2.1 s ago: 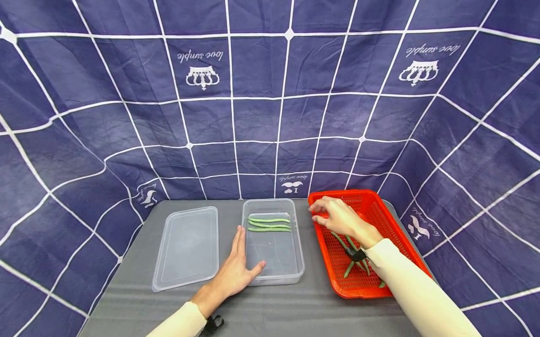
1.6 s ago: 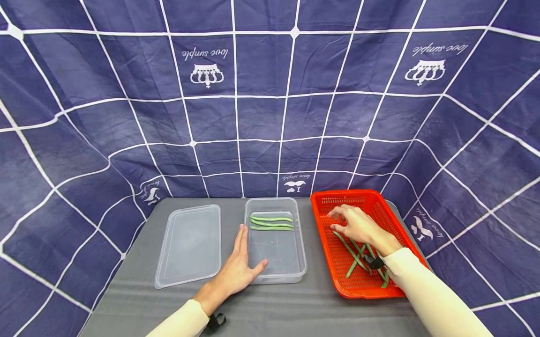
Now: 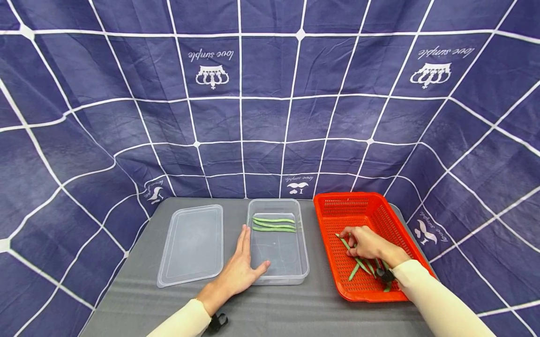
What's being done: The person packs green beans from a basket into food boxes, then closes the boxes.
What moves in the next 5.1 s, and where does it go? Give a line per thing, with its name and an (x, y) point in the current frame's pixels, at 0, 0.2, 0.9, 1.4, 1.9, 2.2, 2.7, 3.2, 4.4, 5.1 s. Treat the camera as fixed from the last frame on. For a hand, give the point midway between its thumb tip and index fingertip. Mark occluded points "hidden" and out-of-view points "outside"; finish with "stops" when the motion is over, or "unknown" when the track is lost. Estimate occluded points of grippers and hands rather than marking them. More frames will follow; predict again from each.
green bean: (352, 252) (352, 252) (352, 251) (352, 249) (352, 240) (351, 233) (351, 222) (338, 215) (295, 206) (278, 202)
right hand: (343, 250) (344, 250) (347, 250) (349, 247) (347, 238) (348, 231) (347, 219) (333, 214) (292, 207) (272, 205)

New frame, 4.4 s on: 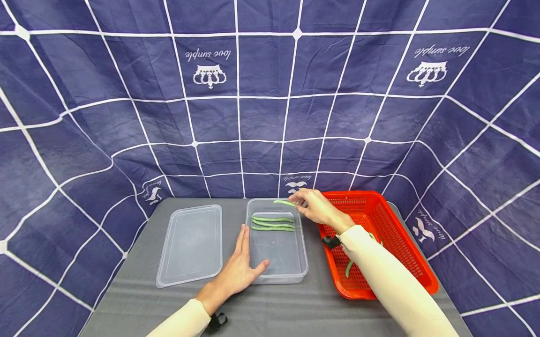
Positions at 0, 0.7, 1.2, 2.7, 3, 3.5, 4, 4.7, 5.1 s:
green bean: (294, 205) (276, 202) (273, 202) (271, 214) stops
right hand: (290, 206) (270, 204) (267, 204) (269, 205) (275, 209) (294, 217) (319, 226) (343, 241) (344, 246)

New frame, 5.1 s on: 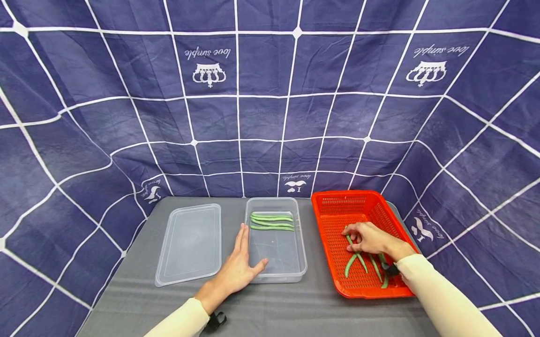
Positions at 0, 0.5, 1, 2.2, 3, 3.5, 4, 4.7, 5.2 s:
green bean: (356, 251) (353, 248) (352, 248) (347, 233) (335, 223) (319, 220) (303, 218) (287, 217) (276, 218)
right hand: (343, 246) (343, 247) (348, 246) (349, 236) (337, 226) (320, 223) (304, 221) (286, 220) (275, 220)

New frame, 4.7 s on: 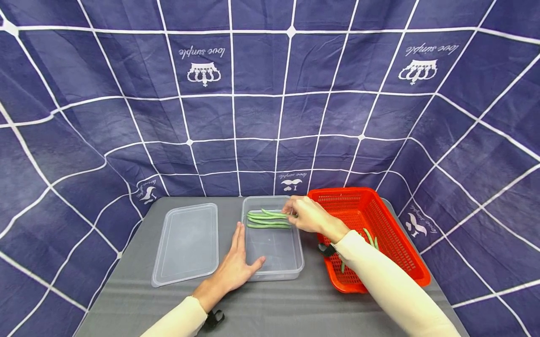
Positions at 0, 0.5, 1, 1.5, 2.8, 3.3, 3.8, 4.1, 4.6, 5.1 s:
green bean: (284, 215) (272, 216) (269, 220) (268, 222) (269, 233) stops
green bean: (343, 266) (343, 266) (343, 266) (343, 266) (343, 266) (343, 266) (343, 266) (343, 266) (343, 266) (351, 251)
right hand: (283, 218) (272, 218) (266, 222) (265, 224) (277, 221) (297, 221) (319, 225) (331, 230) (346, 244) (351, 255)

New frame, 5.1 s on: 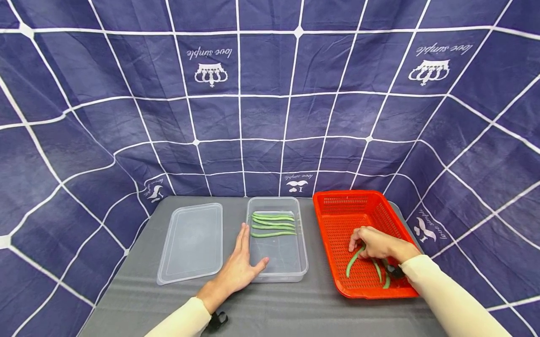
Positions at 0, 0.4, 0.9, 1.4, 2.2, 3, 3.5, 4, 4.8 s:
green bean: (355, 256) (354, 256) (355, 251) (353, 247) (341, 233) (323, 226) (313, 225) (303, 223) (290, 222)
right hand: (356, 259) (357, 260) (355, 255) (350, 250) (341, 237) (327, 230) (316, 229) (305, 228) (290, 227)

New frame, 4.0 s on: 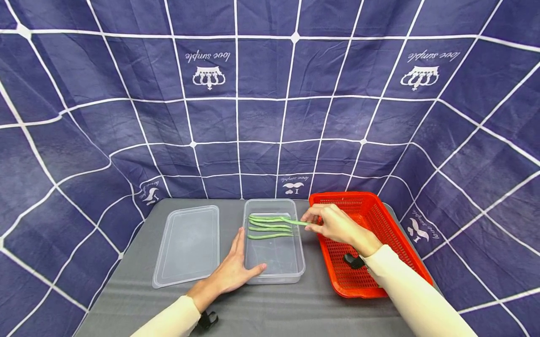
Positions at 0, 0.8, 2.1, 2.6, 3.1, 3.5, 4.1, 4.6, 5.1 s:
green bean: (300, 223) (288, 222) (269, 233) (269, 238) (269, 243) stops
right hand: (302, 228) (287, 228) (266, 238) (267, 243) (268, 242) (270, 236) (288, 230) (309, 227) (336, 232)

